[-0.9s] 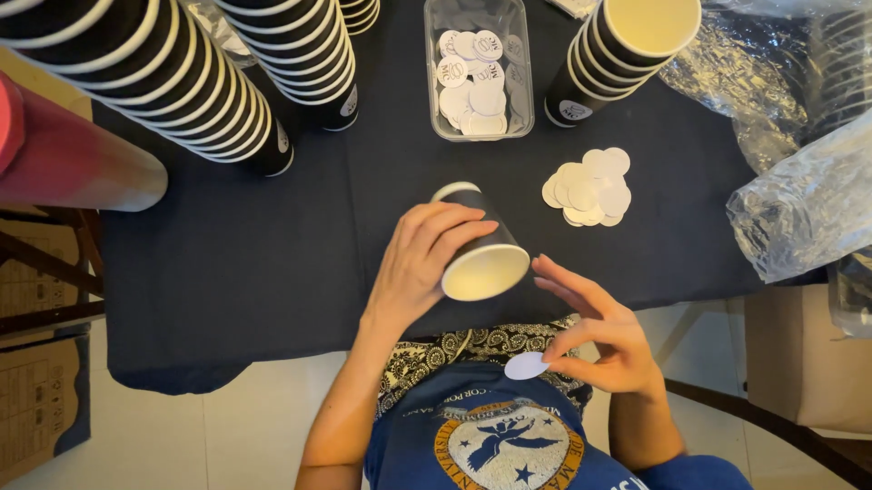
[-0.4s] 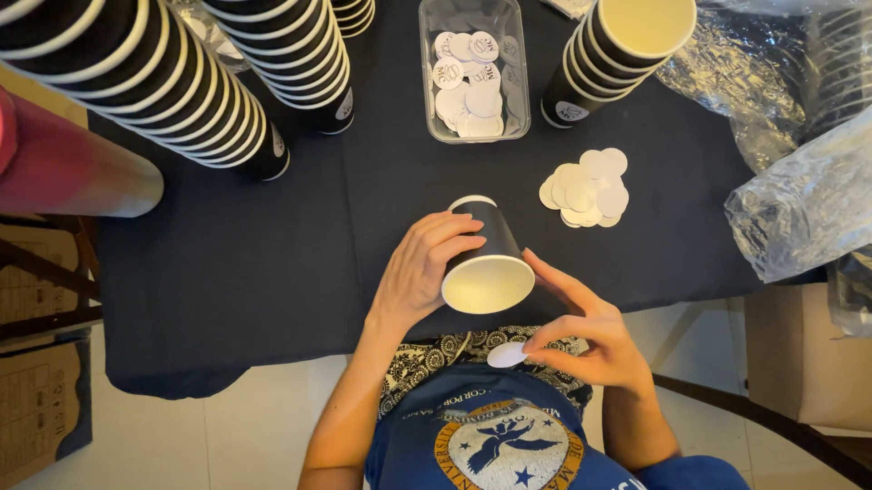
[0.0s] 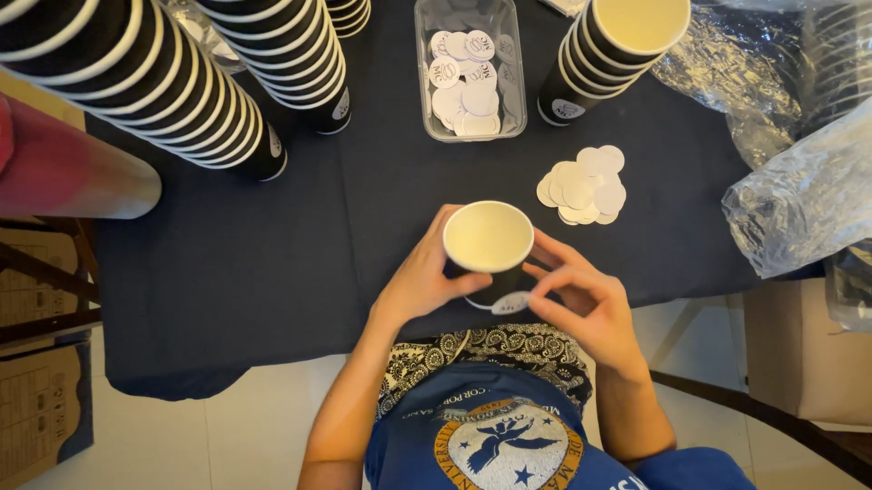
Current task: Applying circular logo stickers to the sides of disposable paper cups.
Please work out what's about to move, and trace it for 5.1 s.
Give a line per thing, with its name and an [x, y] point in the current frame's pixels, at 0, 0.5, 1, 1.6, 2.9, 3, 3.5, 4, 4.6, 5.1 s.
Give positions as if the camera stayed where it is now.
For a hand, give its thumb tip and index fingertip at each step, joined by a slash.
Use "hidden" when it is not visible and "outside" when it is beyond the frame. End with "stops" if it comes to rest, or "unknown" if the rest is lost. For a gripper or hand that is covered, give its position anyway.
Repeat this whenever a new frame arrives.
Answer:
round white logo sticker: [511, 302] [491, 272] [490, 267] [492, 267] [486, 281] [491, 278] [514, 262] [498, 261] [503, 269] [495, 278]
left hand: [499, 284]/[479, 218] [498, 239]/[480, 215] [494, 234]/[478, 216] [492, 238]/[475, 216] [490, 250]/[477, 236] [489, 256]/[474, 232] [506, 269]/[466, 190] [480, 247]/[464, 187] [488, 256]/[472, 191] [481, 262]/[470, 195]
right hand: [524, 304]/[532, 301] [512, 273]/[515, 267] [510, 269]/[513, 261] [504, 272]/[513, 260] [494, 276]/[508, 206] [482, 304]/[516, 201] [491, 266]/[519, 191] [506, 272]/[518, 194] [498, 286]/[508, 199] [501, 299]/[506, 205]

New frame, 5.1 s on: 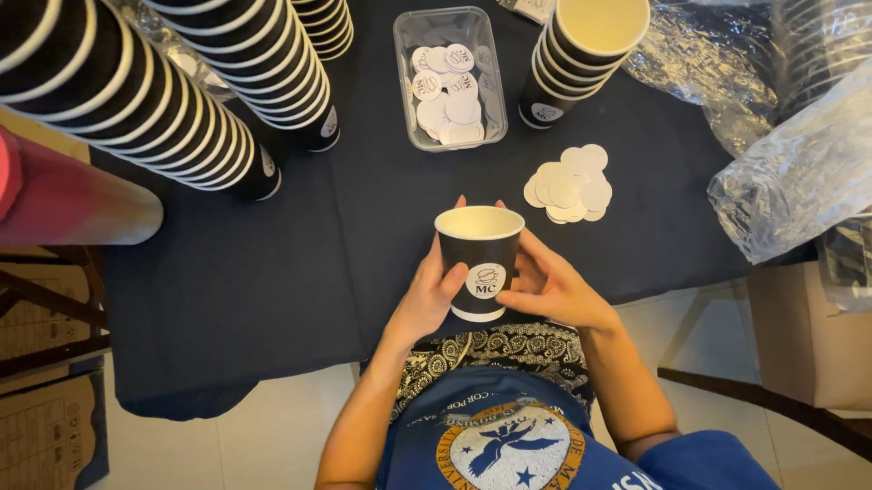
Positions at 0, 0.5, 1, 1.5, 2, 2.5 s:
black paper cup: [478, 261] [482, 260] [482, 253] [484, 254] [668, 1] [601, 7]
round white logo sticker: [485, 280] [494, 279] [493, 273] [500, 272] hidden hidden
left hand: [469, 265]/[457, 202] [475, 271]/[457, 205] [477, 263]/[459, 200] [504, 292]/[445, 200] [432, 225]/[406, 179] [438, 222]/[429, 186]
right hand: [492, 300]/[491, 209] [484, 299]/[493, 202] [495, 250]/[489, 202] [479, 263]/[480, 216] [613, 10]/outside [496, 118]/[485, 103]

